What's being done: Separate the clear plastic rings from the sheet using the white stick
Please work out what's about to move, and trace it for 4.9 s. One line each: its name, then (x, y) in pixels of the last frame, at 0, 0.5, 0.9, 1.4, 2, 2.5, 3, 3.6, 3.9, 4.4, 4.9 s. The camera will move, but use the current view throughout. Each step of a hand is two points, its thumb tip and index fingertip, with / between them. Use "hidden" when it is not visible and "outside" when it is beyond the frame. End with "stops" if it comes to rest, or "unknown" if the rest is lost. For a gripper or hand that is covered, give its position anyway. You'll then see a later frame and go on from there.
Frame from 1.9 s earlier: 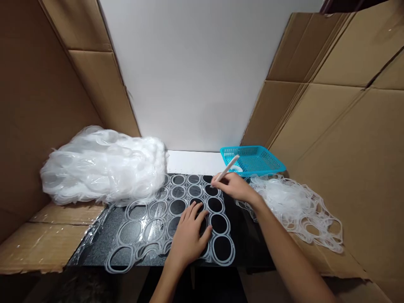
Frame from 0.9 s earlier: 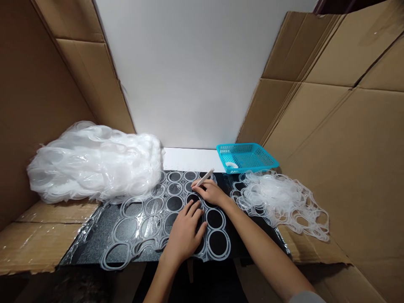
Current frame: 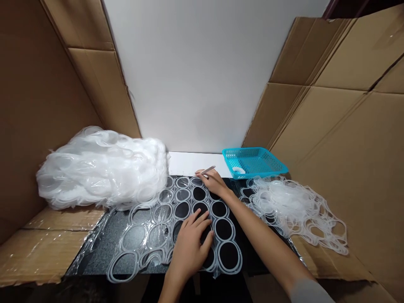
white stick: (206, 170) (211, 170) (211, 171) (202, 174) (290, 191) (265, 183) (262, 176) (244, 201) (216, 175) (219, 176) (211, 182)
clear plastic sheet of rings: (176, 226) (177, 225) (177, 225) (179, 225) (175, 226) (177, 225) (188, 226) (208, 229) (204, 228) stops
left hand: (211, 231)/(215, 222) (208, 229)/(213, 230) (209, 229)/(214, 229) (216, 241)/(216, 227) (214, 236)/(216, 225) (213, 237)/(215, 226) (240, 249)/(234, 221) (218, 224)/(217, 210) (211, 222)/(205, 204) stops
right hand: (198, 173)/(195, 175) (199, 179)/(198, 183) (199, 180)/(198, 183) (200, 171)/(197, 173) (274, 195)/(270, 199) (248, 188)/(244, 191) (240, 181)/(235, 182) (229, 194)/(220, 189) (202, 185)/(202, 190) (205, 185)/(205, 187) (206, 182)/(201, 182)

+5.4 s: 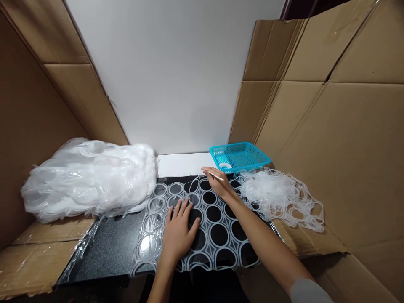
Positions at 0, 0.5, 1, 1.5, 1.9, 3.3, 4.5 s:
white stick: (215, 176) (206, 191) (207, 186) (202, 204) (200, 180) (187, 188) (183, 203)
left hand: (197, 218)/(194, 204) (190, 214)/(193, 208) (191, 215)/(195, 209) (192, 217)/(194, 206) (193, 218)/(195, 209) (177, 223)/(180, 217) (183, 226)/(176, 211)
right hand: (205, 170)/(200, 168) (194, 198)/(189, 201) (193, 198)/(192, 202) (193, 206)/(188, 208) (197, 177)/(191, 177) (174, 202)/(174, 205) (173, 210)/(168, 212)

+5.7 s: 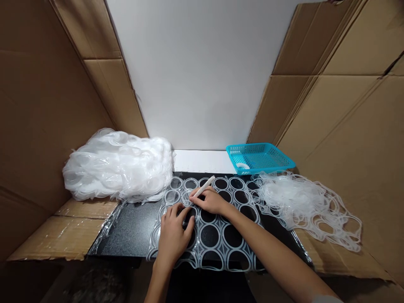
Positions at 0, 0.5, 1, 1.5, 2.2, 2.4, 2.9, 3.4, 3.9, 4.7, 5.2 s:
white stick: (203, 187) (195, 198) (201, 194) (204, 186) (203, 178) (200, 182) (205, 185) (202, 192) (198, 200) (317, 173) (324, 164)
left hand: (191, 216)/(193, 208) (192, 216)/(190, 204) (192, 215)/(190, 201) (194, 214)/(189, 200) (194, 214)/(189, 201) (191, 214)/(191, 206) stops
right hand: (190, 198)/(189, 202) (187, 202)/(182, 203) (190, 201)/(188, 202) (192, 198)/(192, 202) (194, 188)/(187, 189) (191, 193)/(191, 200) (191, 195)/(188, 198) (190, 201)/(187, 205) (193, 192)/(187, 190) (291, 178)/(288, 184) (301, 164)/(296, 166)

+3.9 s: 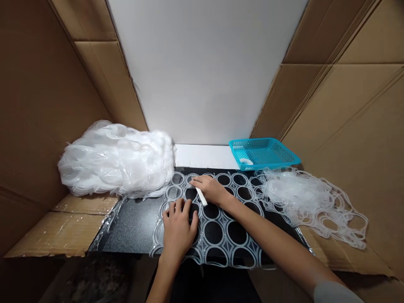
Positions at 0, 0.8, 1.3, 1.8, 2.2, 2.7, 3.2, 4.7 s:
white stick: (201, 195) (325, 169) (333, 160) (206, 166) (209, 170) (201, 187) (237, 154) (204, 186)
clear plastic sheet of rings: (210, 219) (209, 214) (209, 216) (213, 217) (213, 218) (212, 220) (213, 219) (220, 220)
left hand: (193, 211)/(192, 201) (192, 210)/(191, 201) (193, 210)/(192, 201) (196, 214)/(199, 198) (197, 213)/(200, 200) (197, 214)/(200, 201) (196, 215)/(198, 202) (193, 225)/(196, 219)
right hand: (195, 187)/(188, 185) (297, 174)/(293, 179) (309, 160)/(303, 162) (194, 176)/(191, 179) (195, 178)/(193, 181) (193, 185)/(186, 184) (223, 152)/(218, 156) (191, 201)/(192, 206)

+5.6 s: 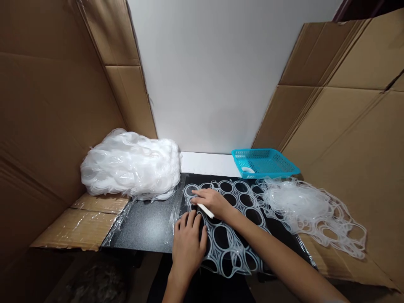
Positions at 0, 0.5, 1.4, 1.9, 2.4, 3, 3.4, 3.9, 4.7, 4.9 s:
white stick: (205, 210) (200, 176) (201, 196) (202, 163) (344, 181) (235, 189) (231, 183) (213, 167) (252, 205) (252, 207)
clear plastic sheet of rings: (223, 225) (224, 225) (225, 224) (225, 226) (224, 222) (224, 224) (216, 218) (197, 194) stops
left hand: (202, 226)/(204, 215) (202, 227)/(203, 217) (204, 226)/(203, 216) (202, 227)/(203, 216) (203, 224)/(202, 215) (185, 196)/(182, 191) (177, 172)/(174, 169) (176, 166)/(178, 161) (224, 221)/(227, 207) (226, 225)/(231, 218)
right hand: (197, 204)/(191, 203) (191, 180)/(186, 183) (193, 196)/(187, 196) (201, 164)/(195, 164) (327, 185)/(317, 193) (234, 184)/(227, 179) (233, 177)/(224, 173) (213, 163)/(208, 159) (235, 208)/(231, 212) (236, 209)/(231, 212)

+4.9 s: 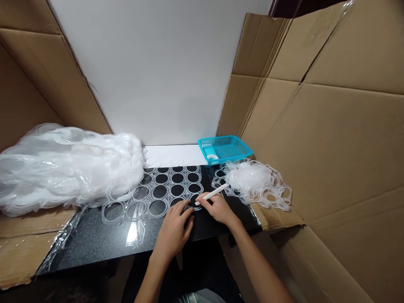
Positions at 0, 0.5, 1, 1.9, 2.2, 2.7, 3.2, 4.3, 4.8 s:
white stick: (213, 194) (213, 192) (214, 192) (214, 193) (214, 193) (215, 193) (215, 192) (215, 196) (217, 217)
right hand: (199, 198)/(196, 203) (200, 197)/(197, 202) (199, 198)/(197, 203) (199, 198)/(197, 203) (200, 199)/(197, 203) (200, 199)/(197, 204) (201, 198)/(199, 203) (201, 200)/(197, 204) (199, 210)/(191, 208)

